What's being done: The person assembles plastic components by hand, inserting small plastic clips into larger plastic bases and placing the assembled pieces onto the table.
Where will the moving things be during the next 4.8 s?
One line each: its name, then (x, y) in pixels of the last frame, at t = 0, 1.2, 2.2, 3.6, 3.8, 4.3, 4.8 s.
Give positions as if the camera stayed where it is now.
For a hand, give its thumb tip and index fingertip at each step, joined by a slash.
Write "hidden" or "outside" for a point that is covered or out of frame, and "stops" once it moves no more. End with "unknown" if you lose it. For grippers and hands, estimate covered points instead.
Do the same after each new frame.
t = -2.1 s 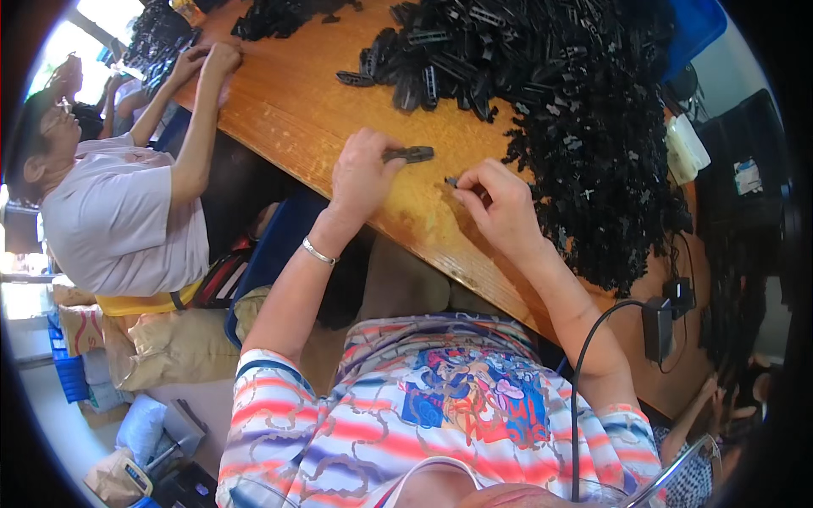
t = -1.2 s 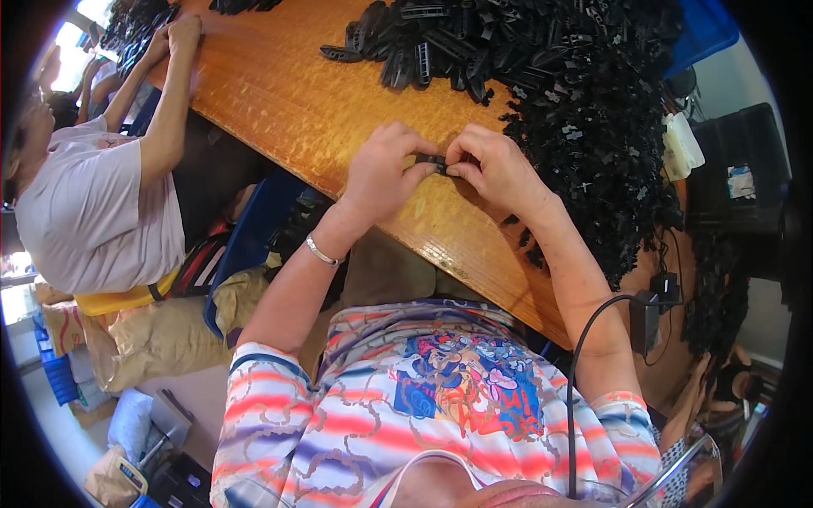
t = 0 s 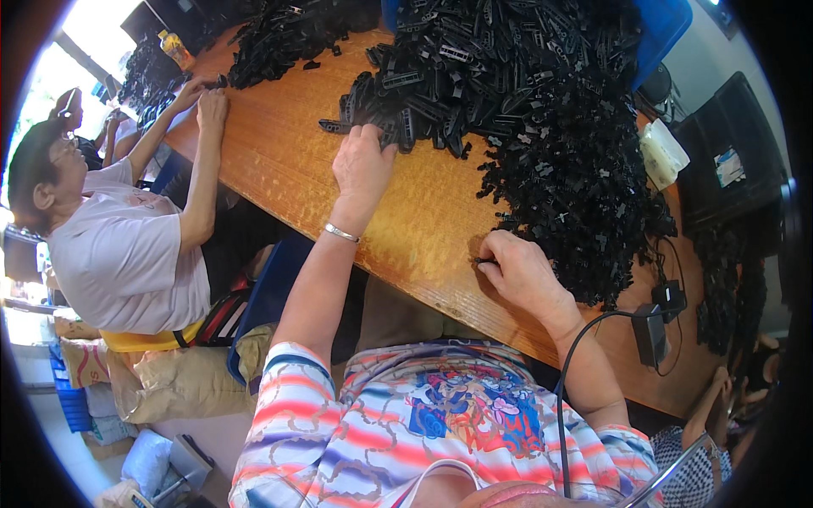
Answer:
black oblong plastic base: hidden (399, 137) (399, 137) (418, 189) (419, 195) (412, 190) (427, 197)
small black plastic clip: (480, 260) (443, 215) hidden hidden hidden hidden hidden
small black plastic clip: hidden hidden hidden (462, 208) (452, 209) (443, 196) (443, 200)
left hand: (393, 145)/(378, 135) (419, 225)/(421, 210) (424, 215)/(418, 211) (415, 184)/(414, 176) (419, 185)/(419, 182) (411, 213)/(404, 201) (414, 198)/(413, 184)
right hand: (484, 269)/(487, 256) (444, 229)/(458, 221) (441, 221)/(453, 216) (472, 214)/(469, 207) (460, 216)/(457, 206) (451, 207)/(454, 200) (450, 204)/(452, 197)

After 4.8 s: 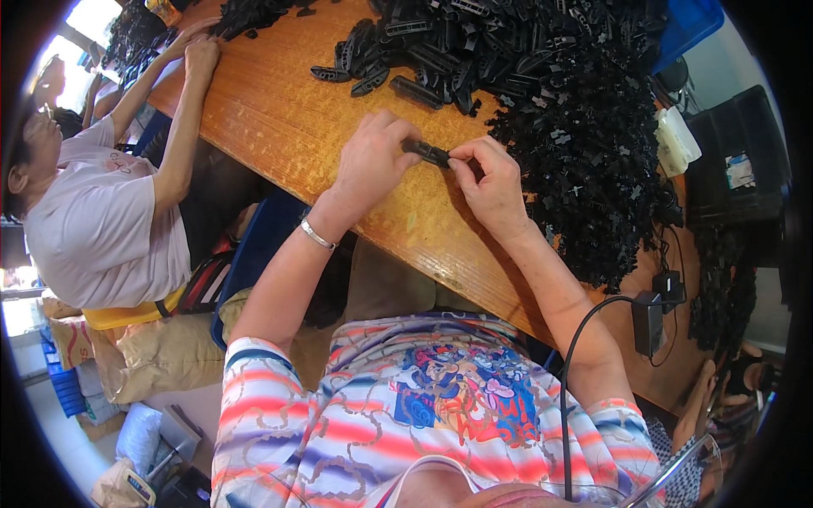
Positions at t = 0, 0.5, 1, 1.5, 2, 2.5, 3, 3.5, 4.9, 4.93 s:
black oblong plastic base: (429, 154) (432, 171) (437, 180) hidden hidden hidden hidden hidden hidden hidden
black oblong plastic base: (417, 93) (417, 93) (417, 93) (417, 93) (429, 101) (424, 140) (437, 168) (431, 173) (424, 191) (425, 191)
small black plastic clip: hidden hidden hidden hidden (461, 157) (455, 165) (455, 169) (463, 187) hidden hidden
left hand: (413, 155)/(413, 139) (425, 177)/(424, 161) (425, 173)/(416, 168) (389, 115)/(397, 92) (418, 105)/(420, 89) (418, 147)/(410, 125) (425, 171)/(420, 158) (421, 182)/(417, 179) (417, 198)/(418, 182) (418, 198)/(418, 182)
right hand: (453, 164)/(457, 156) (451, 173)/(453, 169) (444, 179)/(459, 179) (494, 136)/(490, 131) (464, 163)/(467, 152) (453, 175)/(466, 165) (455, 183)/(468, 172) (461, 197)/(473, 189) (439, 200)/(447, 192) (440, 200)/(448, 193)

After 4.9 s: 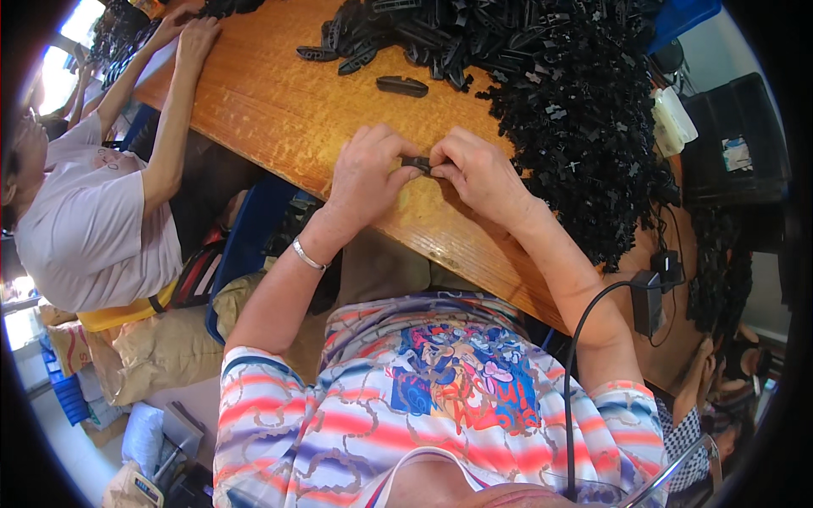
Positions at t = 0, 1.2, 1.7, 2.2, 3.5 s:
black oblong plastic base: (417, 164) (393, 176) stops
black oblong plastic base: (403, 86) (406, 84) (410, 109) (414, 116) (422, 124)
small black plastic clip: hidden (463, 160) (464, 154) (436, 116) hidden
left hand: (410, 172)/(409, 156) (401, 92)/(399, 79) (402, 125)/(399, 113) (399, 125)/(396, 109) (405, 123)/(409, 105)
right hand: (433, 173)/(441, 165) (473, 165)/(465, 161) (469, 164)/(464, 148) (446, 123)/(446, 112) (433, 124)/(434, 120)

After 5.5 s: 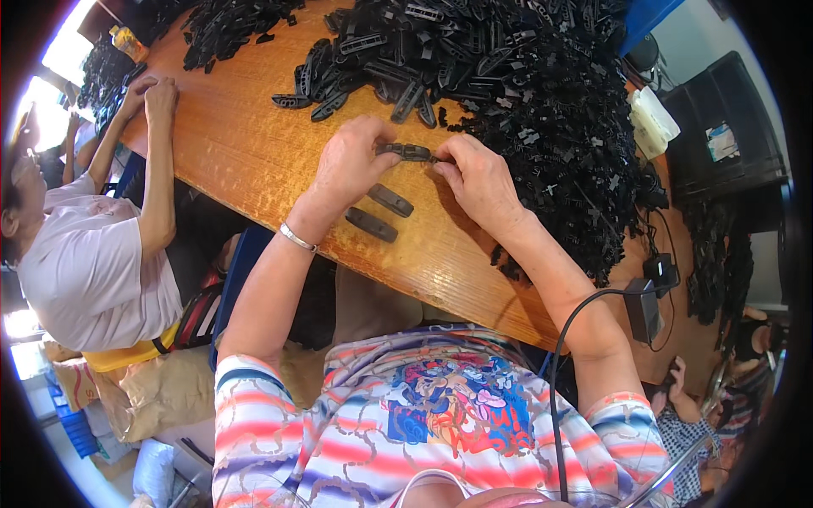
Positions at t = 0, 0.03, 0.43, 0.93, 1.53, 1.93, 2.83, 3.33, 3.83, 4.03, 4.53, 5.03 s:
black oblong plastic base: (405, 152) (405, 153) (398, 152) (393, 159) (411, 163) (408, 197) stops
black oblong plastic base: (406, 102) (406, 102) (406, 102) (406, 102) (406, 102) (407, 102) (402, 141) (414, 147) (410, 151) (410, 155) (415, 178) (416, 184)
left hand: (392, 158)/(389, 141) (392, 159)/(388, 142) (392, 158)/(387, 143) (397, 168)/(396, 152) (394, 152)/(387, 150) (404, 120)/(387, 111) (390, 146)/(384, 134) (403, 138)/(408, 124) (404, 156)/(405, 141) (408, 161)/(408, 146) (407, 163)/(402, 158) (412, 123)/(423, 106)
right hand: (434, 172)/(441, 163) (433, 170)/(442, 161) (422, 168)/(431, 159) (412, 166)/(417, 158) (432, 168)/(442, 162) (488, 218)/(483, 211) (440, 170)/(447, 163) (438, 158)/(445, 151) (423, 154)/(428, 146) (427, 159)/(431, 152) (417, 176)/(435, 171) (451, 114)/(446, 111)

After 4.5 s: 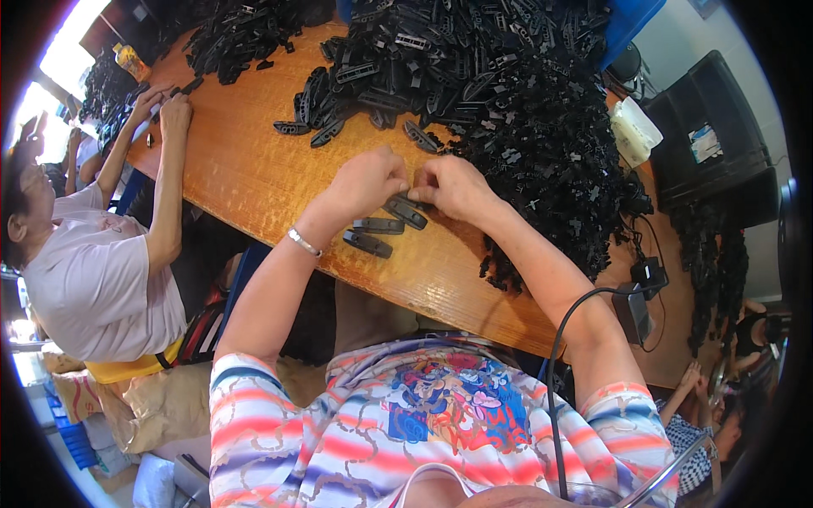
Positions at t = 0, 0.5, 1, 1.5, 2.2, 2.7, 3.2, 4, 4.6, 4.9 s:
black oblong plastic base: (422, 137) (424, 143) (409, 157) (405, 157) (410, 165) (415, 173) (415, 171) hidden hidden hidden
left hand: (401, 184)/(396, 180) (405, 146)/(415, 130) (397, 163)/(394, 149) (394, 165)/(388, 153) (400, 166)/(405, 151) (402, 168)/(396, 158) (408, 179)/(397, 159) (283, 239)/(283, 230) (373, 124)/(349, 94) (384, 176)/(369, 132)
right hand: (411, 196)/(427, 191) (441, 136)/(437, 133) (433, 161)/(433, 149) (430, 163)/(433, 155) (419, 168)/(423, 160) (421, 172)/(427, 166) (419, 182)/(425, 172) (456, 217)/(460, 203) (462, 217)/(454, 207) (454, 219)/(451, 208)

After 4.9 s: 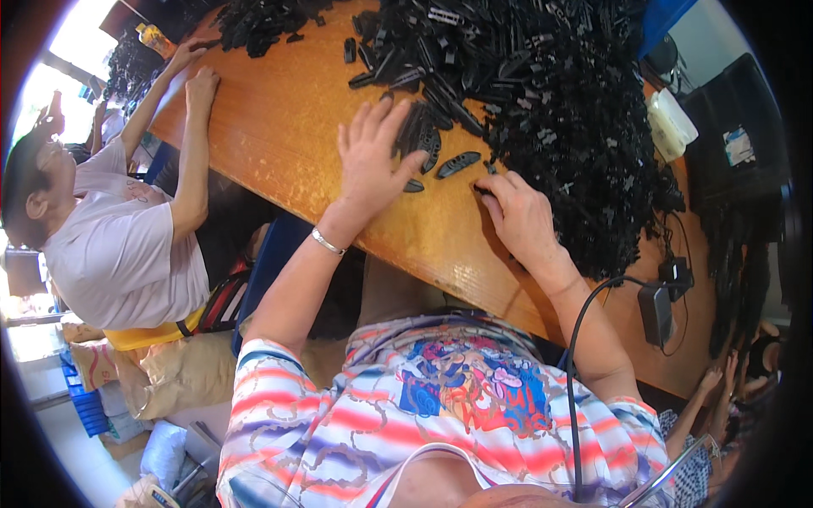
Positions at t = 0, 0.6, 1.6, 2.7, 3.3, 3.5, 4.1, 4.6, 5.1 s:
black oblong plastic base: (406, 185) (416, 196) (406, 214) hidden hidden hidden hidden hidden hidden
black oblong plastic base: (459, 164) (459, 164) (459, 164) (459, 164) (464, 208) (466, 214) (460, 215) (475, 224) hidden
black oblong plastic base: (410, 132) (415, 154) stops
black oblong plastic base: (422, 131) (431, 151) stops
small black plastic clip: (480, 188) (450, 195) hidden hidden hidden hidden hidden hidden hidden
small black plastic clip: hidden hidden hidden (491, 168) (485, 192) (484, 207) (469, 214) hidden hidden
left hand: (417, 152)/(404, 107) (402, 205)/(407, 185) (401, 220)/(401, 204) (386, 208)/(384, 193) (448, 227)/(441, 218) (453, 218)/(454, 208) (451, 217)/(454, 203) (459, 208)/(454, 203) (338, 232)/(338, 226)
right hand: (487, 200)/(484, 189) (457, 203)/(460, 194) (417, 217)/(420, 211) (490, 179)/(494, 174) (484, 201)/(494, 189) (482, 223)/(497, 217) (473, 224)/(480, 219) (474, 216)/(486, 213) (520, 251)/(519, 246)

